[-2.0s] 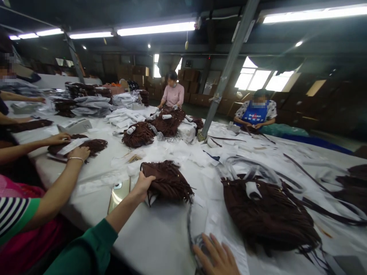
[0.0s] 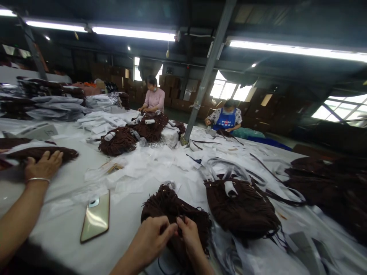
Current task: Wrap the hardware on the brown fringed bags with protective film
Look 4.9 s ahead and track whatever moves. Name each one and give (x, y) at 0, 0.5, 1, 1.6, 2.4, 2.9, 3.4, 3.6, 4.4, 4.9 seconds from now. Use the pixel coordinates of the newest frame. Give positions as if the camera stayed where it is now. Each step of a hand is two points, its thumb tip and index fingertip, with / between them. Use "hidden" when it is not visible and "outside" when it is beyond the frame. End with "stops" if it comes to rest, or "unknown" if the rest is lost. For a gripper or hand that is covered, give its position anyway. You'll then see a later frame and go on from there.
brown fringed bag: (175, 222) (174, 222) (174, 224) (175, 228) (169, 240) (170, 236) (172, 236) (172, 234) (170, 237) (170, 237)
small white protective film sheet: hidden hidden hidden (185, 193) (178, 218) (172, 244) (173, 233) (175, 230) (183, 243) (181, 237)
left hand: (180, 226)/(172, 240) (199, 193)/(193, 191) unknown
right hand: (176, 216)/(177, 221) (181, 219)/(178, 218) (181, 219)/(179, 217) (178, 218)/(176, 221) (174, 209)/(177, 214) (173, 217)/(176, 223) (175, 224)/(176, 221) (176, 228)/(175, 223) (168, 214)/(163, 210) (154, 215)/(153, 205)

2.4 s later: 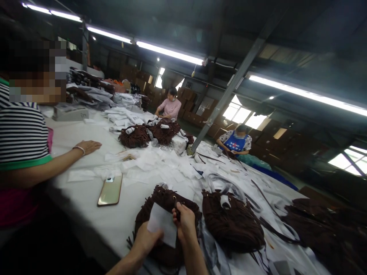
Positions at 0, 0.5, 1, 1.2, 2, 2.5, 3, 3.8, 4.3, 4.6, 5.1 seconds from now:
small white protective film sheet: (177, 210) (169, 226) (170, 220) (173, 218) (177, 231) (177, 225) (176, 220) (174, 217) (171, 214) (172, 214) (173, 210)
right hand: (176, 201)/(177, 206) (174, 206)/(175, 212) (174, 214)/(174, 212) (174, 217)/(173, 214) (170, 204)/(166, 200) (157, 202)/(157, 194) unknown

